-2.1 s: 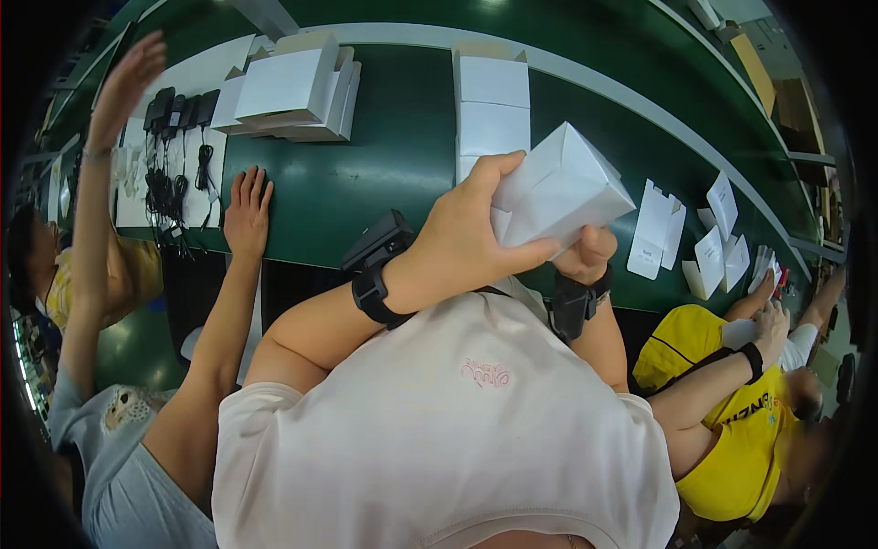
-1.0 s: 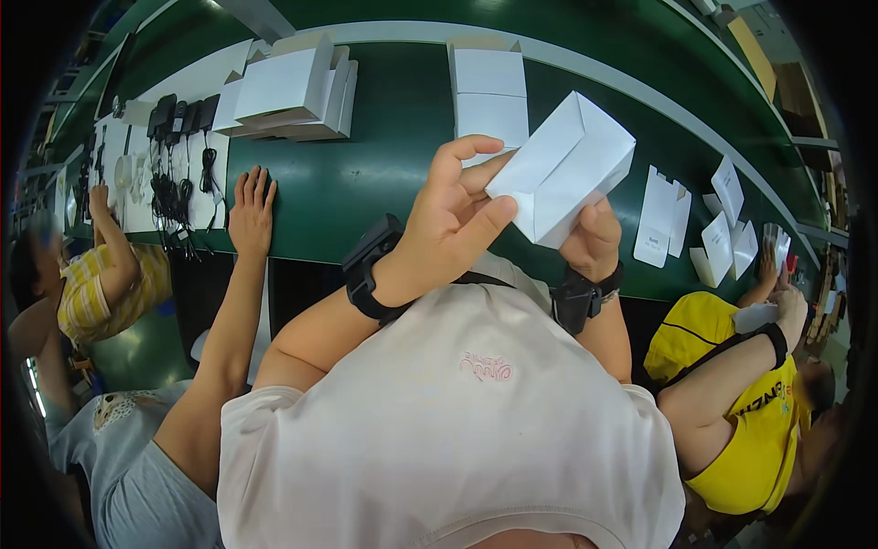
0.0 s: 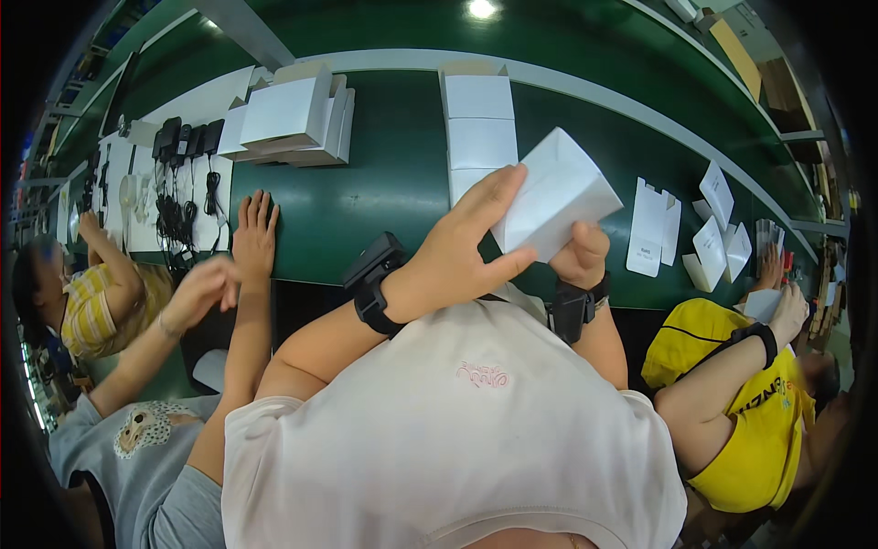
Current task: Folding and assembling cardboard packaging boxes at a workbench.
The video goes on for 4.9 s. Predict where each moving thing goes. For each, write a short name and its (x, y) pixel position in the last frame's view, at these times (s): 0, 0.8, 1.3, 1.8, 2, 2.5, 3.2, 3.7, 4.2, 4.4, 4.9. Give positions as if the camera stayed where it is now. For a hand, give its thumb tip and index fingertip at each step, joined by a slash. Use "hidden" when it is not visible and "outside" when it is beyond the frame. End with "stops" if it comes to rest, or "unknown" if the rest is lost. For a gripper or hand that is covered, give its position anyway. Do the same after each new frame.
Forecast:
white cardboard box: (556, 196) (499, 154) (495, 53) (475, 35) (469, 37) (471, 59) (487, 83) (483, 80) (481, 83) (491, 90) (487, 65)
nested stack of white boxes: (481, 140) (481, 140) (481, 140) (481, 140) (481, 140) (486, 144) (489, 168) (484, 181) (478, 183) (485, 196) (489, 190)
left hand: (526, 260)/(514, 162) (474, 174)/(456, 152) (472, 44)/(465, 37) (437, 62)/(443, 72) (430, 68)/(427, 77) (443, 95)/(433, 93) (470, 72)/(461, 58) (464, 91)/(438, 80) (461, 94)/(445, 102) (479, 111)/(474, 110) (480, 86)/(454, 78)
right hand: (579, 224)/(553, 172) (554, 182)/(601, 135) (519, 58)/(546, 23) (493, 33)/(507, 18) (489, 32)/(501, 22) (488, 59)/(494, 36) (499, 80)/(504, 54) (530, 111)/(538, 104) (509, 105)/(509, 94) (525, 127)/(518, 111) (536, 149)/(530, 116)

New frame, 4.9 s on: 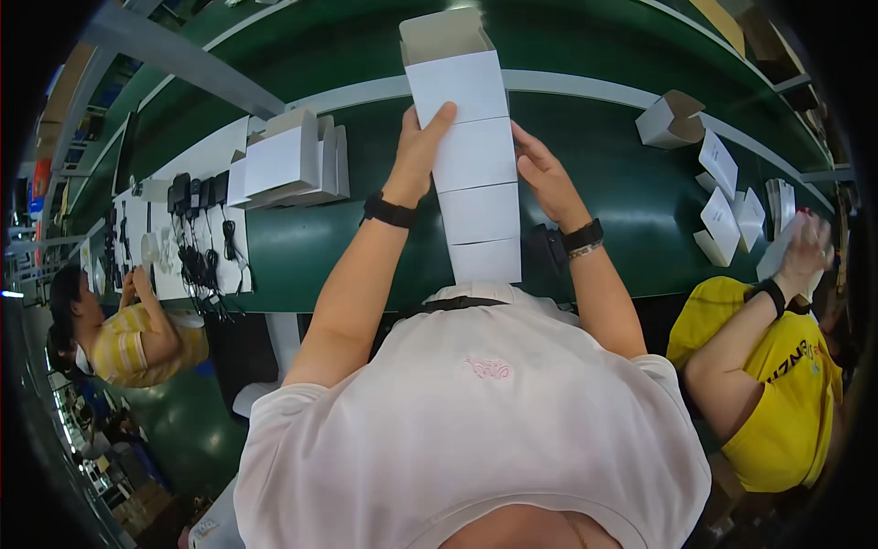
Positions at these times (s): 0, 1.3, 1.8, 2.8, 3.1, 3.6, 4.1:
white cardboard box: (457, 85) (540, 15) hidden hidden hidden hidden hidden
nested stack of white boxes: (480, 209) (571, 183) (726, 74) hidden hidden hidden hidden
left hand: (453, 108)/(431, 103) (556, 57)/outside unknown
right hand: (518, 160)/(510, 127) (576, 242)/(606, 171) (761, 187)/(747, 125) unknown

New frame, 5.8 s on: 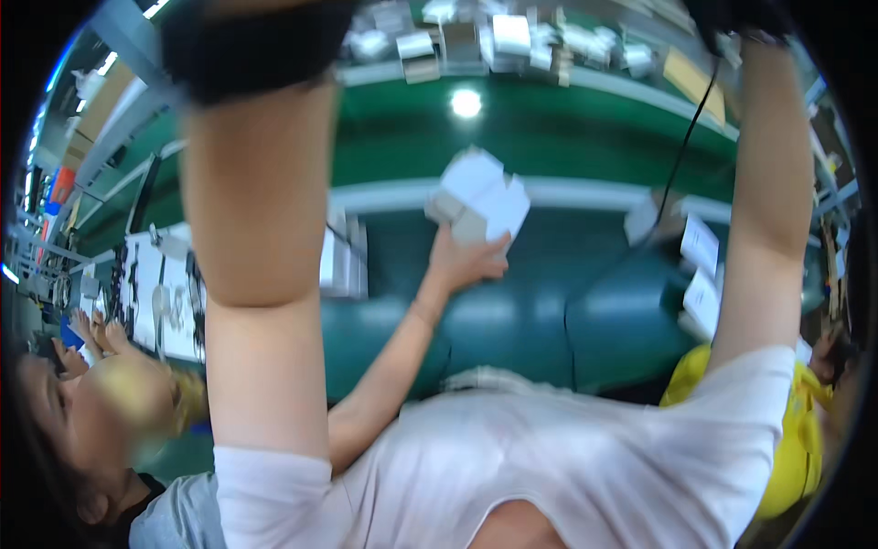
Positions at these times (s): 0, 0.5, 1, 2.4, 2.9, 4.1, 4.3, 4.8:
stack of flat box blanks: (477, 199) (477, 199) (477, 199) (477, 199) (477, 199) (477, 199) (477, 199) (510, 254)
left hand: (448, 212)/(509, 231) (435, 327)/(485, 308) (398, 483)/(436, 501) (537, 297)/(525, 281) (528, 301)/(524, 288) (464, 362)/(463, 349) (463, 350)/(449, 342) (452, 264)/(434, 273)

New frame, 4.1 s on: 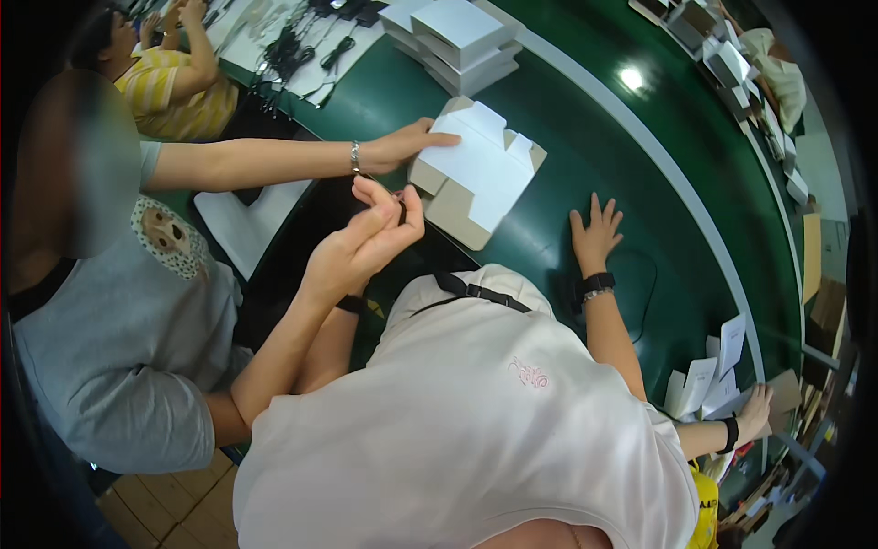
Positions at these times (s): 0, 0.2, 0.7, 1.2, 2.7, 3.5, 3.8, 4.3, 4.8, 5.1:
stack of flat box blanks: (476, 169) (476, 169) (492, 181) (555, 192) (577, 130) (571, 111) (567, 104) (556, 109) (625, 130) (625, 130)
left hand: (382, 239)/(396, 229) (399, 231)/(399, 215) (467, 158)/(451, 153) (531, 157)/(511, 136) (546, 108)/(527, 110) (559, 151)/(568, 138) (556, 162)/(560, 135) (555, 153)/(553, 137) (544, 102)/(527, 71) (536, 89)/(521, 67)
right hand: (573, 210)/(595, 192) (543, 182)/(561, 171) (523, 172)/(515, 163) (581, 187)/(571, 177) (577, 141)/(573, 137) (591, 124)/(567, 114) (588, 131)/(574, 127) (582, 132)/(568, 125) (597, 205)/(588, 194) (594, 204)/(589, 195)

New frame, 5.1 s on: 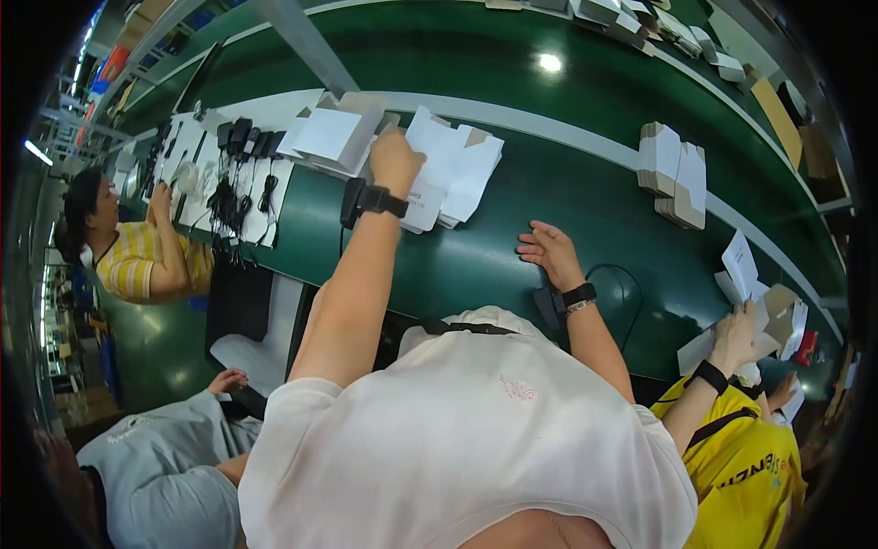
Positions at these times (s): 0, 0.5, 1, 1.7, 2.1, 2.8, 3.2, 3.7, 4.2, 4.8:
white RoHS-printed cardboard box: (427, 172) (513, 219) (521, 219) (537, 229) (532, 229) (532, 226) (527, 228) (519, 233) (521, 260) (528, 269)
left hand: (426, 154)/(403, 141) (504, 222)/(492, 210) (500, 224)/(480, 216) (515, 244)/(467, 153) (509, 241)/(476, 157) (512, 237)/(480, 157) (502, 205)/(465, 156) (465, 201)/(450, 154) (491, 217)/(466, 188) (523, 207)/(519, 217)
right hand: (538, 229)/(534, 222) (550, 210)/(577, 173) (562, 212)/(578, 181) (569, 229)/(578, 193) (571, 226)/(620, 163) (584, 210)/(610, 161) (575, 212)/(605, 174) (587, 201)/(573, 183) (568, 225)/(567, 209) (566, 236)/(565, 224)

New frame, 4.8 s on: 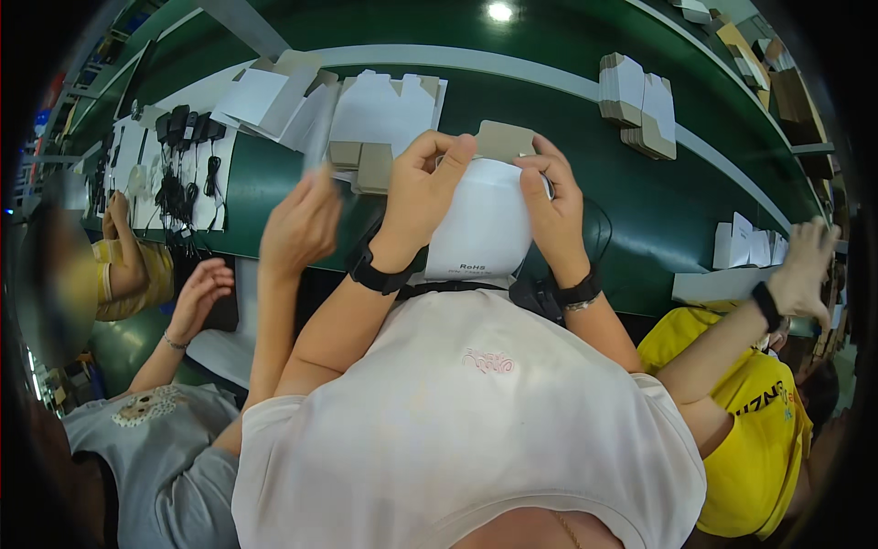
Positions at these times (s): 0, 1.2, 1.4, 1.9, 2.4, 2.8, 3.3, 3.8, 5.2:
left hand: (468, 144)/(466, 156) (469, 179)/(466, 171) (464, 174)/(462, 169) (474, 163)/(465, 135) (479, 179)/(470, 174) (488, 177)/(478, 170) (504, 196)/(501, 178) (490, 186)/(476, 129) (479, 207)/(473, 185)
right hand: (522, 171)/(520, 158) (517, 165)/(534, 130) (516, 167)/(523, 132) (515, 163)/(521, 139) (512, 177)/(507, 174) (520, 171)/(519, 136) (522, 172)/(524, 176) (538, 196)/(507, 178) (506, 189)/(496, 163)

